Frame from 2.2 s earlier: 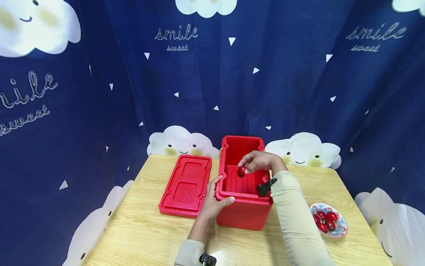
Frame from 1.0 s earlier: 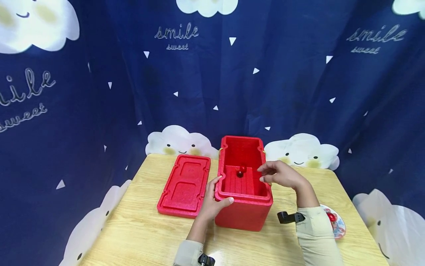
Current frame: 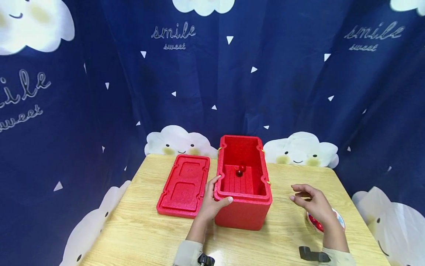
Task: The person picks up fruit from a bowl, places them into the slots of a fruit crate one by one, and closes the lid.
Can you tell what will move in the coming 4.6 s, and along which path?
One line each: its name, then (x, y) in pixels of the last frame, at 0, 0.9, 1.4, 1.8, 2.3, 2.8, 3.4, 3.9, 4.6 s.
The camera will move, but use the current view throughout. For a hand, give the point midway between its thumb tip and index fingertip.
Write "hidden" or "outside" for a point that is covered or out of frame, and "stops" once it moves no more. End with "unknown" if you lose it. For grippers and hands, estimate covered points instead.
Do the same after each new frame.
red cherry: (329, 216) (329, 216) (329, 216) (329, 216) (329, 216) (325, 213) (322, 213) (321, 213) (320, 210)
right hand: (292, 191) (313, 209) (324, 216) (331, 218) (333, 215) (328, 212) (325, 212) (323, 211) (323, 208)

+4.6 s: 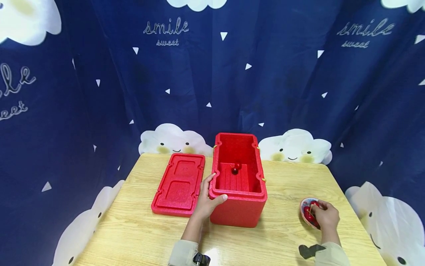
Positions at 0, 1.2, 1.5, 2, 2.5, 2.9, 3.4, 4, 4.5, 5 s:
red cherry: (315, 205) (318, 196) (313, 191) (305, 184) (297, 177) (289, 171) (276, 167) (263, 162) (255, 158) (248, 160)
right hand: (318, 204) (321, 194) (315, 189) (307, 182) (302, 178) (290, 170) (278, 166) (265, 163) (256, 161) (250, 162)

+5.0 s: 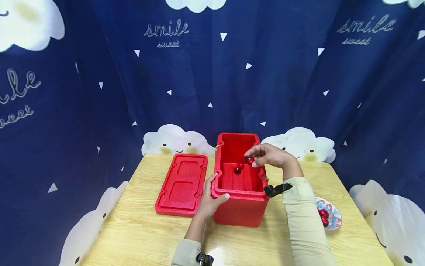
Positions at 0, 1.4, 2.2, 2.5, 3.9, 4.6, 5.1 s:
red cherry: (249, 159) (237, 168) (247, 187) stops
right hand: (251, 161) (239, 169) (259, 169) (268, 173) (311, 199) (320, 205) (318, 204)

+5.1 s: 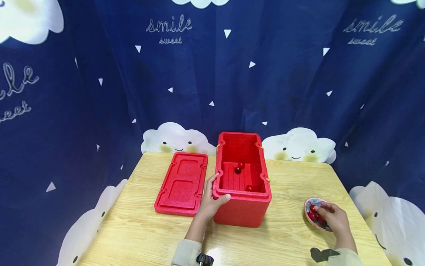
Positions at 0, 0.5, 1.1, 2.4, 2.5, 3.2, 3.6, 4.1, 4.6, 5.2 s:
red cherry: (321, 213) (321, 212) (322, 212) (319, 209) (318, 209) (317, 208) (315, 206) (319, 202) (319, 196) (307, 188)
right hand: (319, 205) (321, 205) (327, 205) (317, 207) (317, 208) (314, 208) (316, 207) (322, 203) (321, 196) (312, 188)

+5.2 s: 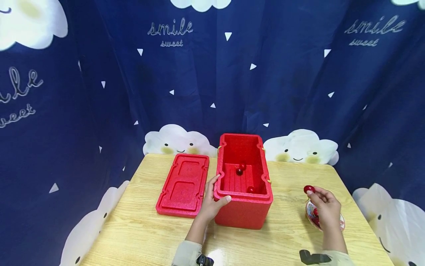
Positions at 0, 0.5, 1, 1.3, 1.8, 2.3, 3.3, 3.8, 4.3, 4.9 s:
red cherry: (309, 190) (299, 180) (288, 170) (284, 164) (271, 155) (260, 154) (242, 161) (238, 168) (239, 168) hidden
right hand: (314, 190) (302, 179) (290, 169) (286, 163) (273, 155) (261, 153) (243, 160) (240, 168) (241, 168) (266, 170)

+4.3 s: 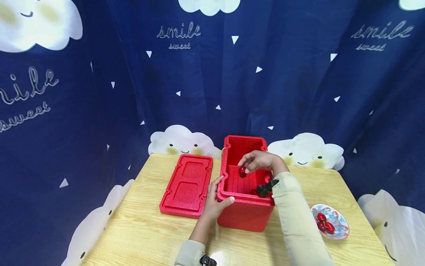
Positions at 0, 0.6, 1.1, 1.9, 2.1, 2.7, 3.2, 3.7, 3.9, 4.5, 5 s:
right hand: (245, 170) (270, 172) (290, 184) (309, 198) (313, 203) (323, 213) (327, 217) (327, 215) (327, 214) (326, 213) (323, 214)

